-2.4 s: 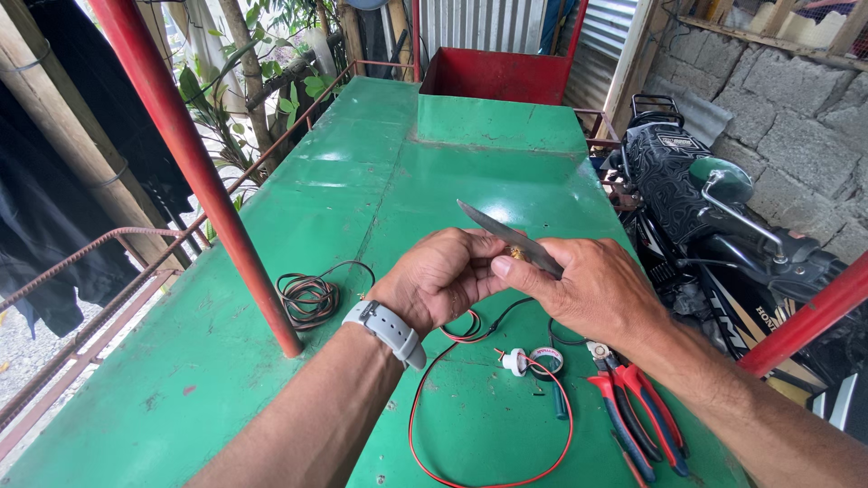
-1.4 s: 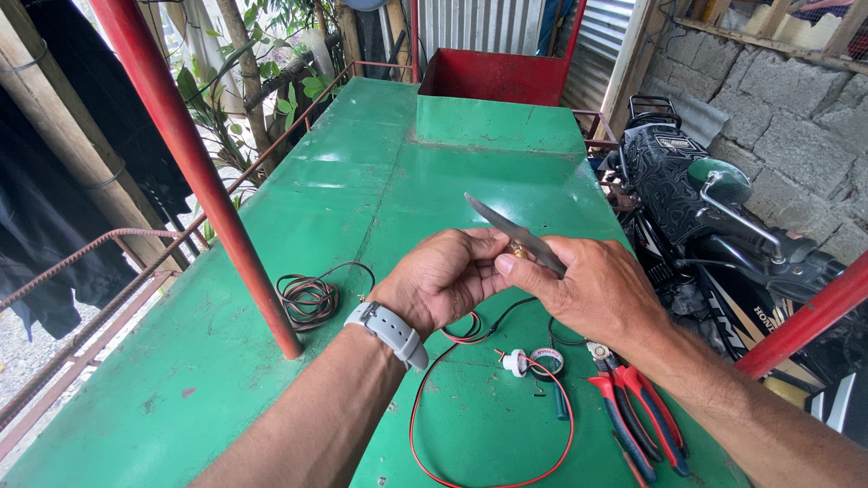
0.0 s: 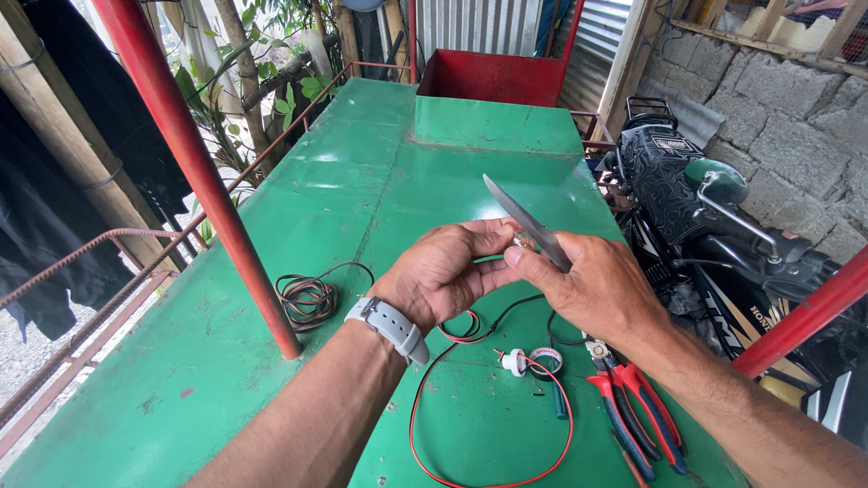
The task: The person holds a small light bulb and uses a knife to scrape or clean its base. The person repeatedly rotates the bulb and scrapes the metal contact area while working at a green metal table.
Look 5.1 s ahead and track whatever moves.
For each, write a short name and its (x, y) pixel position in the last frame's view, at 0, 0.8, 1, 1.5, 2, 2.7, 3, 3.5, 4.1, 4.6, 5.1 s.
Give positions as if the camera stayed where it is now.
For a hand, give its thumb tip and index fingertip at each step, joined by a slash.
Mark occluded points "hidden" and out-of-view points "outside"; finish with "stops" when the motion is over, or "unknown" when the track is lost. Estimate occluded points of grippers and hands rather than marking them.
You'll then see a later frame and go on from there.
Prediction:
small light bulb with brass base: (522, 241) (522, 252) (521, 254) (522, 252) (522, 254) (523, 234) (523, 232) (523, 235) (514, 240) (532, 258) hidden
left hand: (503, 225)/(519, 228) (511, 234)/(523, 240) (510, 238)/(523, 243) (511, 236)/(521, 244) (510, 235)/(521, 240) (508, 217)/(521, 220) (508, 215)/(521, 218) (506, 220)/(520, 224) (505, 226)/(517, 232) (526, 257)/(530, 260) (543, 264)/(527, 265)
right hand: (511, 256)/(527, 267) (513, 266)/(540, 288) (510, 267)/(524, 265) (508, 268)/(533, 283) (508, 267)/(522, 272) (514, 249)/(533, 271) (516, 246)/(536, 271) (516, 251)/(537, 272) (507, 257)/(519, 278) (546, 267)/(542, 281) (546, 278)/(545, 303)

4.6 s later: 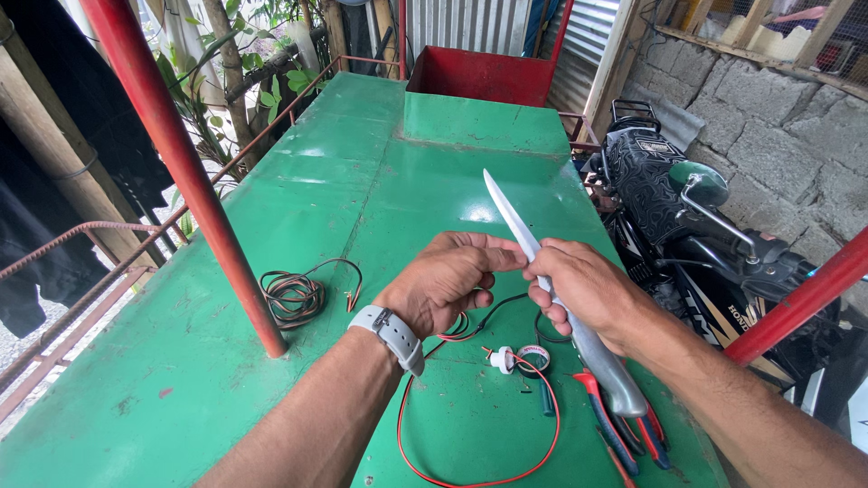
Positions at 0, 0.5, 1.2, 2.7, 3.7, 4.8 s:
steel kitchen knife: (526, 241) (521, 248) (550, 255) (582, 238) (601, 219) (576, 205)
small light bulb with brass base: (522, 258) hidden hidden (537, 262) (540, 251) (553, 209)
left hand: (517, 256)/(521, 259) (534, 263)/(518, 264) (493, 255)/(527, 237) (508, 223)/(491, 266) (524, 246)/(537, 256) (520, 208)/(539, 201)
right hand: (536, 267)/(532, 280) (536, 278)/(535, 303) (537, 278)/(534, 296) (530, 259)/(540, 237) (554, 231)/(547, 250) (546, 215)/(555, 220)

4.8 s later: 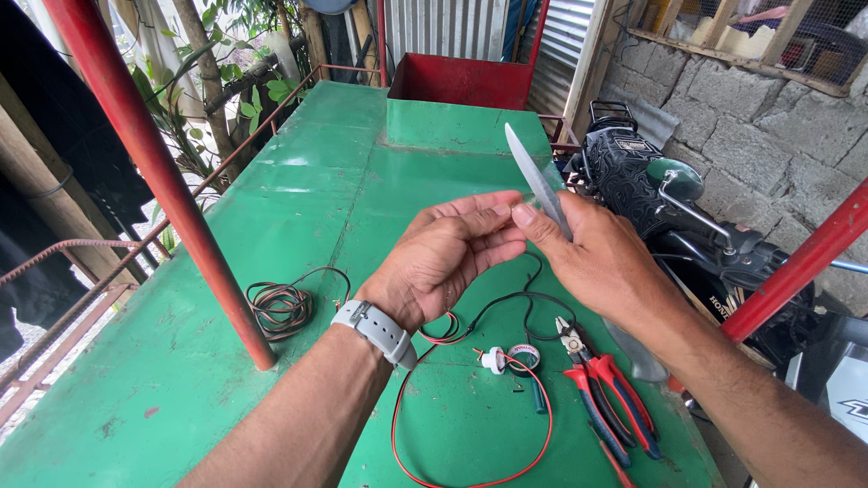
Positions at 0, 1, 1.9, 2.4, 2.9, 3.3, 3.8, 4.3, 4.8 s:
steel kitchen knife: (551, 202) (527, 198) (513, 230) (514, 231) (512, 228) (510, 234) (519, 217) (514, 229) (514, 227)
small light bulb with brass base: (529, 206) (526, 225) (505, 220) stops
left hand: (496, 207)/(515, 200) (512, 226)/(523, 220) (495, 220)/(505, 210) (493, 224)/(499, 217) (491, 228)/(496, 223) (492, 229)/(497, 224) (499, 233)/(500, 221) stops
right hand: (521, 212)/(532, 217) (542, 210)/(540, 232) (528, 237)/(512, 209) (526, 237)/(508, 218) (524, 239)/(505, 223) (523, 244)/(506, 225) (527, 231)/(509, 218) stops

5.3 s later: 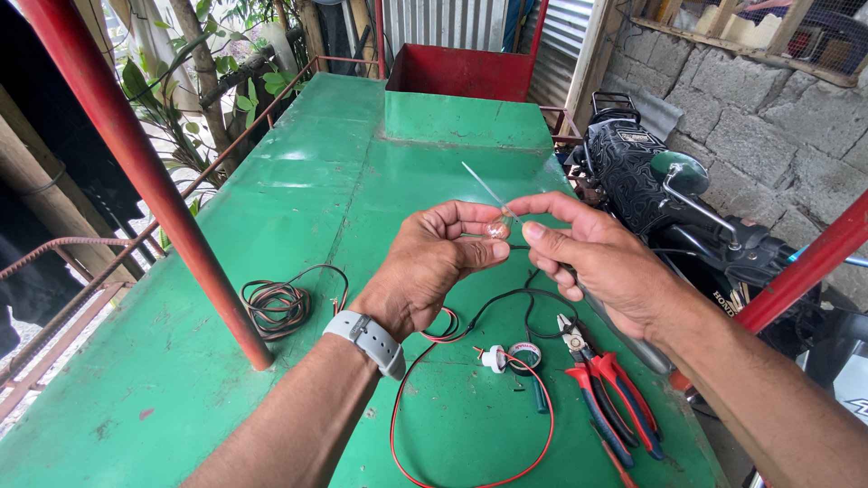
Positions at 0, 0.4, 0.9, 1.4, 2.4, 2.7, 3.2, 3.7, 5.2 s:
steel kitchen knife: (517, 220) (511, 226) (517, 218) (543, 207) (585, 203) (573, 155) (548, 202) (542, 210) (516, 216)
left hand: (502, 248)/(498, 219) (503, 249)/(494, 220) (503, 251)/(498, 221) (504, 236)/(502, 213) (498, 214)/(504, 235) (502, 218)/(519, 227) (492, 216)/(523, 207) (498, 209)/(522, 216) (493, 203)/(518, 211)
right hand: (527, 230)/(507, 219) (523, 236)/(502, 221) (527, 231)/(507, 219) (553, 214)/(524, 221) (536, 211)/(526, 225) (574, 181)/(539, 224) (559, 198)/(537, 217) (518, 218)/(546, 229) (530, 219)/(517, 198)

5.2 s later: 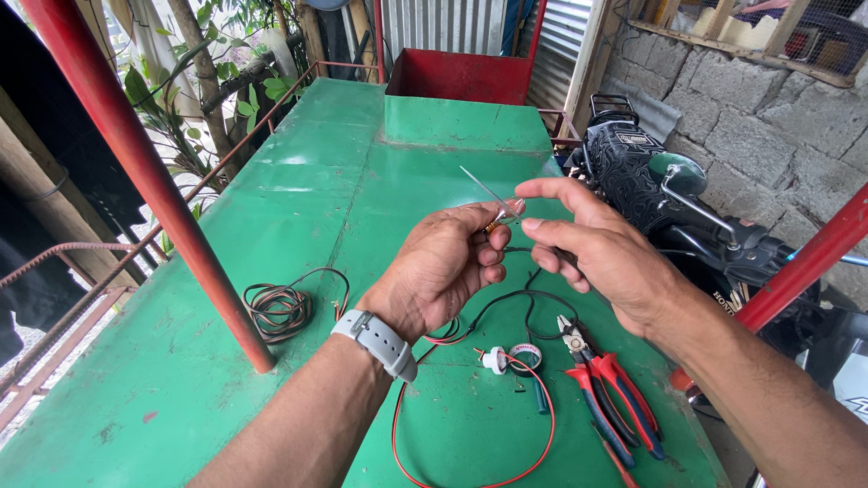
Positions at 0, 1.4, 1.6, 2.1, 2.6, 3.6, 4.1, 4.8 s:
left hand: (492, 204)/(518, 211) (508, 212)/(521, 218) stops

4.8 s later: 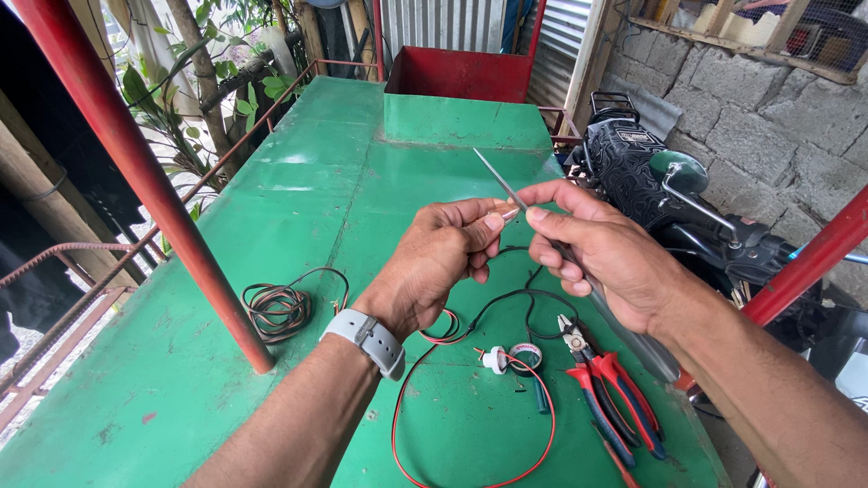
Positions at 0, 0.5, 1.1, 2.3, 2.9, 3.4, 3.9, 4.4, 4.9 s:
steel kitchen knife: (521, 205) (517, 210) (524, 201) (510, 220) (517, 208) (508, 217) (529, 209) (549, 221) (563, 229)
left hand: (504, 214)/(523, 213) (504, 215)/(520, 216) (504, 224)/(523, 214) (503, 213)/(515, 226) (507, 223)/(520, 214) (510, 226)/(518, 211) (514, 215)/(523, 219) (495, 202)/(513, 210) (492, 196)/(502, 199)
right hand: (535, 213)/(516, 206) (533, 219)/(515, 212) (534, 211)/(514, 208) (523, 228)/(512, 217) (529, 217)/(515, 216) (524, 225)/(511, 216) (540, 217)/(521, 229) (554, 203)/(531, 224) (565, 199)/(545, 228)

